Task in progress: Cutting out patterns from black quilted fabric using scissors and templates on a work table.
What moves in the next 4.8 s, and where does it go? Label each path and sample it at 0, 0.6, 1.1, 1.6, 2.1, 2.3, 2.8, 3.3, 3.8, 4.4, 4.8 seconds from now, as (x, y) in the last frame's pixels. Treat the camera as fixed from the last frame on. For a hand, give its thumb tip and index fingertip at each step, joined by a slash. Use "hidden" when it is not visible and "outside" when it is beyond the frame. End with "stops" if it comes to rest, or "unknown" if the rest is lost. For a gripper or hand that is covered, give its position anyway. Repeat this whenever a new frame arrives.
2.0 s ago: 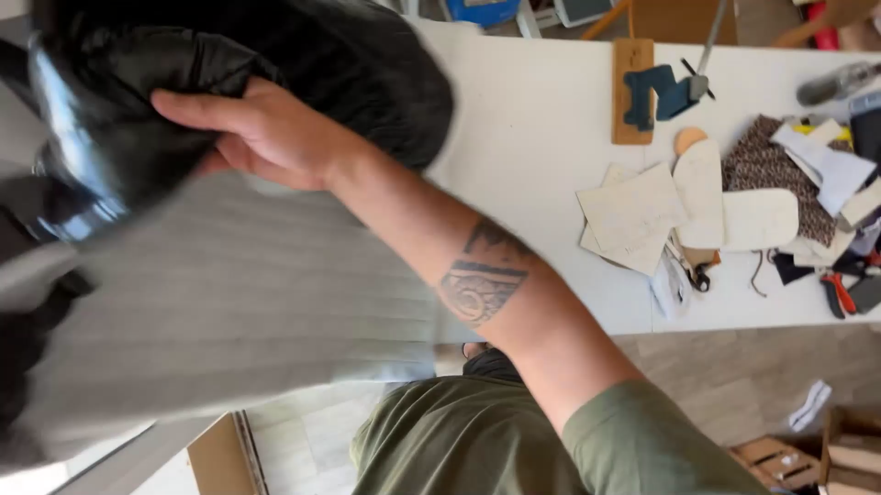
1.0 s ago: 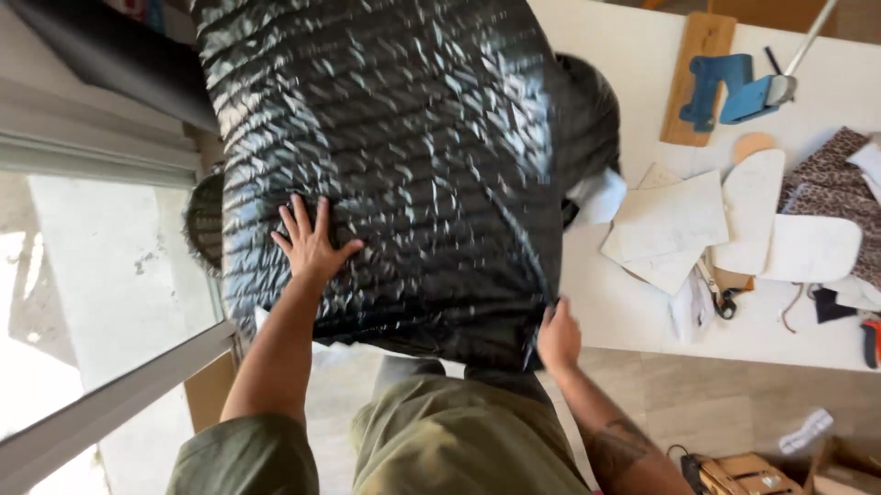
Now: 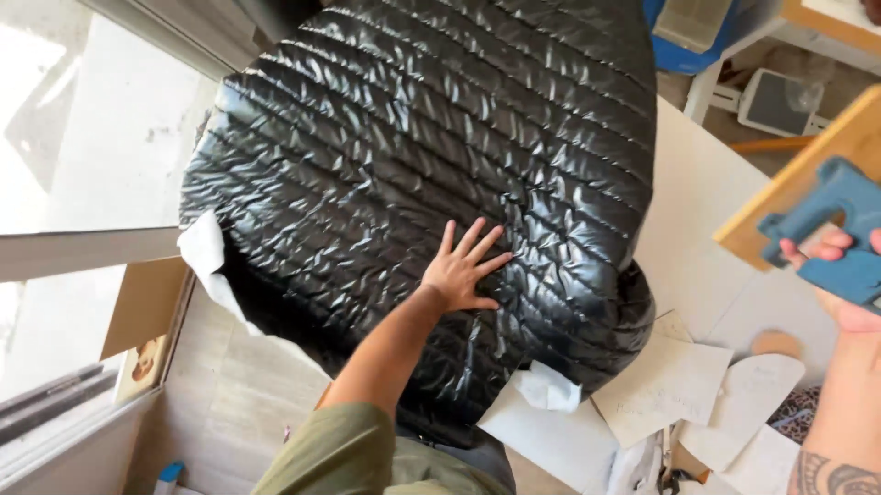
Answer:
black quilted fabric: (434, 199) (426, 208) (418, 211) (418, 216) (424, 186) (426, 186) (391, 174) (418, 184) (401, 206) (419, 218) (409, 225)
blue hand press on wooden base: (826, 220) (496, 129) (491, 132) (491, 132) (491, 132) (494, 121) (569, 207) (510, 236) (509, 249) stops
left hand: (498, 310)/(513, 254) (370, 339)/(370, 286) (328, 137)/(297, 91) (346, 326)/(358, 283) (423, 282)/(431, 230) (422, 290)/(433, 243) (484, 203)/(494, 156) (365, 363)/(398, 340) (421, 301)/(450, 260) (337, 386)/(359, 374) (374, 355)/(392, 332)
right hand: (860, 234)/(835, 235) (518, 119)/(508, 124) (459, 272)/(492, 249) (417, 307)/(438, 263) (544, 144)/(540, 147) (498, 85)/(496, 94) (565, 199)/(572, 186) (509, 221)/(512, 226) (356, 422)/(362, 391) (373, 389)/(387, 358) (357, 394)/(354, 369)

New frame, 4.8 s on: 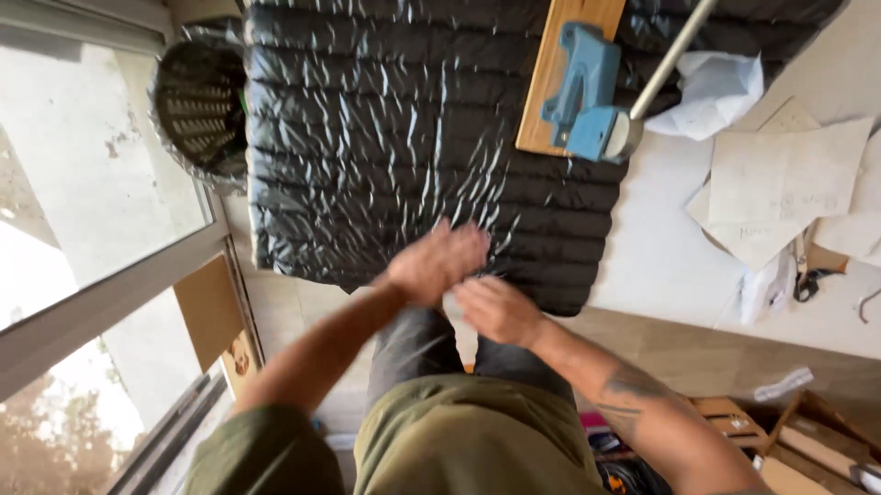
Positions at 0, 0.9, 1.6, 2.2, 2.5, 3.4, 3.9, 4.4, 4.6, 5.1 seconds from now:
black quilted fabric: (434, 124) (461, 79) (436, 56) (460, 54) (486, 14) (457, 23) outside outside outside outside
blue hand press on wooden base: (581, 89) (590, 96) (823, 16) (823, 16) (823, 16) (629, 96) (619, 100) (613, 98) (607, 102) (608, 120)
left hand: (464, 281)/(472, 250) (485, 232)/(489, 175) (467, 230)/(468, 175) (508, 188)/(481, 142) (471, 214)/(445, 168) (577, 202)/(574, 158) (568, 197)/(578, 190) (571, 195)/(580, 185) (573, 195)/(581, 188) (590, 201)/(595, 188)
right hand: (463, 324)/(448, 302) (645, 83)/(641, 87) (765, 107)/(779, 78) (872, 50)/outside outside/(847, 38) outside outside outside outside (597, 264)/(603, 241)

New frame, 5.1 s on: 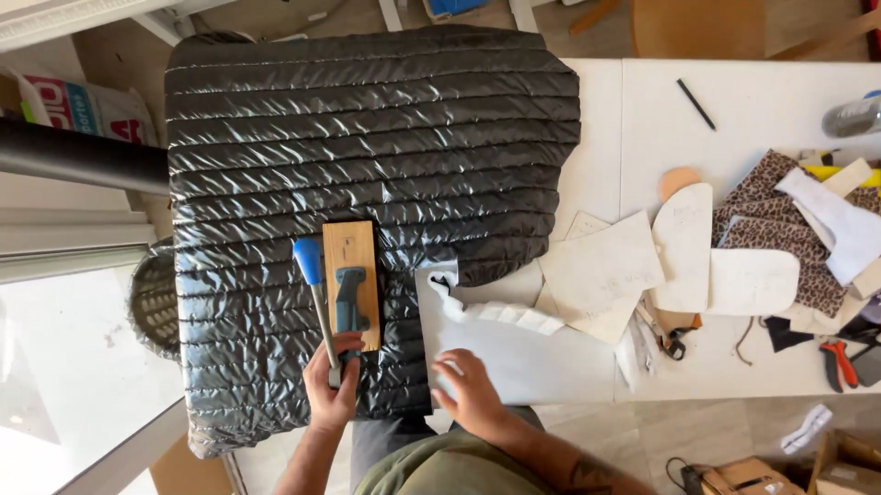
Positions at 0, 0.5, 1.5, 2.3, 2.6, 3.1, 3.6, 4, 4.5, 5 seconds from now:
black quilted fabric: (351, 206) (344, 225) (367, 238) (431, 217) (442, 215) (421, 215) (397, 241) (405, 263) (436, 265) (408, 284)
blue hand press on wooden base: (350, 300) (347, 312) (329, 257) (331, 268) stops
black-handled scissors: (663, 337) (663, 337) (663, 337) (663, 337) (663, 337) (663, 337) (665, 335) (651, 333) (670, 344) (699, 367)
left hand: (353, 356)/(360, 343) (353, 362)/(358, 364) (327, 304)/(331, 314) (447, 368)/(439, 351) (473, 353)/(469, 351) (475, 388)/(478, 372) (440, 396)/(432, 384) (473, 390)/(467, 379) (468, 367)/(436, 353) (488, 370)/(472, 370)
right hand: (433, 383)/(433, 362) (413, 404)/(401, 374) (438, 442)/(438, 427) (546, 373)/(542, 359) (615, 375)/(612, 366) (623, 389)/(626, 379) (664, 354)/(678, 344) (648, 355)/(673, 331) (664, 374)/(678, 358) (689, 403)/(705, 385)

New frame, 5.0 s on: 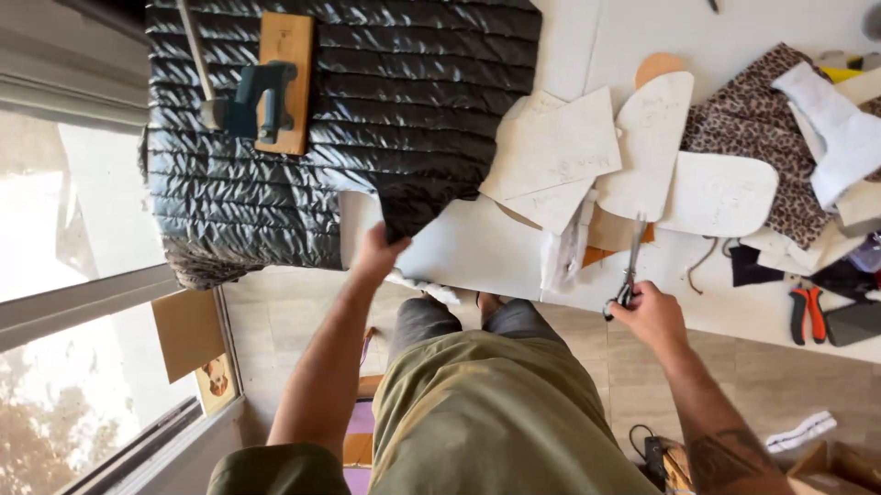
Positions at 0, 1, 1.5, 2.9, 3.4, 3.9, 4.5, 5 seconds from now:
black quilted fabric: (330, 117) (326, 123) (334, 122) (323, 125) (351, 151) (372, 163) (405, 155) (400, 147)
black-handled scissors: (629, 275) (438, 169) (399, 175) (461, 270) (518, 288) (528, 282) (464, 276) (433, 280)
left hand: (409, 236)/(395, 233) (385, 223)/(384, 208) (368, 211)/(352, 194) (279, 150)/(229, 121) (432, 289)/(424, 287) (451, 279)/(423, 285) (425, 309)/(408, 297) (425, 316)/(411, 306)
right hand: (605, 306)/(631, 294) (413, 206)/(431, 182) (368, 210)/(392, 171) (443, 305)/(459, 286) (504, 314)/(510, 280) (543, 306)/(549, 294) (481, 297)/(485, 286) (445, 297)/(451, 287)

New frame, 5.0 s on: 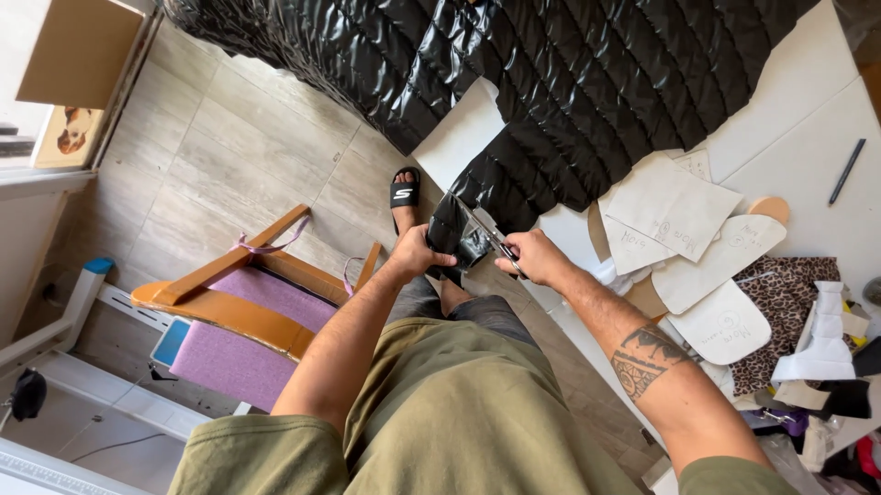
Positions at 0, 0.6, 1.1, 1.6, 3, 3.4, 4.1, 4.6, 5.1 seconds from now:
black quilted fabric: (523, 83) outside stops
black-handled scissors: (496, 239) (552, 305) (616, 411) (648, 436) (663, 366) (662, 368) (662, 353) (649, 364) (647, 376)
black quilted fabric offcut: hidden (464, 246) (870, 321) stops
long curved white template: (716, 261) (716, 261) (716, 261) (728, 263) (848, 104) (600, 103) (612, 103) stops
white rectangular paper pattern: (670, 208) (670, 208) (670, 208) (670, 208) (670, 208) (670, 208) (670, 208) (717, 192) (715, 197)
white angular paper pattern: (632, 249) (632, 249) (632, 249) (632, 249) (632, 249) (632, 249) (632, 249) (670, 237) (668, 243)
white padded fabric scraps: (613, 279) (613, 279) (613, 279) (613, 279) (613, 279) (613, 279) (613, 279) (613, 279) (616, 305)
left hand: (461, 265)/(447, 244) (483, 278)/(475, 257) outside (796, 251)/(803, 222) (845, 16)/(852, 3) (632, 59)/(658, 28) (603, 240)/(657, 230) (623, 248)/(667, 248) (633, 314)/(630, 313)
right hand: (497, 263)/(506, 257) (531, 328)/(545, 328) (586, 411)/(583, 416) (619, 437)/(632, 435) (629, 378)/(655, 373) (563, 343)/(563, 352) (641, 361)/(671, 362) (643, 383)/(653, 385) (636, 394)/(645, 394)

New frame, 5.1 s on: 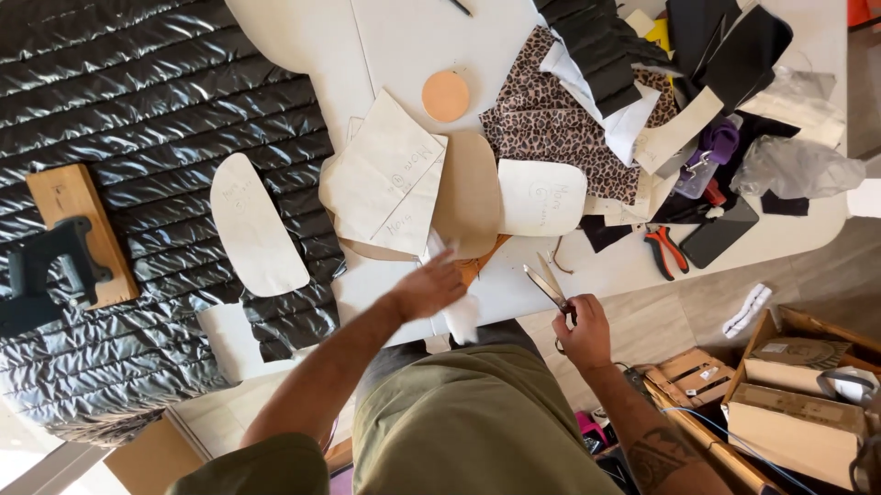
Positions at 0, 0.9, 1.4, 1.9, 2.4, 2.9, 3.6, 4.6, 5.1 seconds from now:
black-handled scissors: (553, 292) (502, 226) (758, 156) (828, 174) (621, 316) (582, 282) (588, 388) (437, 244) (402, 126)
large tan cardboard template: (465, 195) (475, 189) (628, 129) (601, 97) stops
white rectangular paper pattern: (385, 162) (401, 151) (436, 101) (436, 101) (436, 101) (436, 101) (436, 101) (436, 101) (450, 76)
white angular paper pattern: (410, 223) (428, 208) (485, 162) (485, 162) (485, 162) (485, 162) (485, 162) (485, 162) (492, 147)
white padded fabric scraps: (452, 292) (533, 230) (533, 230) (533, 230) (515, 235) (330, 431) hidden hidden hidden
thin leopard-print strip: hidden (400, 303) (400, 303) (400, 303) (400, 303) (400, 303) hidden (384, 407) hidden
left hand: (458, 292)/(457, 292) (387, 263)/(387, 207) (399, 235)/(390, 185) (452, 197)/(434, 154) (500, 243)/(516, 231) (341, 447)/(323, 427) (430, 336)/(441, 322) (400, 428)/(389, 422) (348, 422)/(341, 406)
right hand: (562, 315)/(567, 308) (499, 235)/(501, 235) (725, 176)/(721, 174) (777, 196)/(786, 194) (606, 326)/(613, 323) (575, 293)/(583, 292) (583, 399)/(588, 395) (457, 251)/(463, 248) (409, 147)/(416, 136)

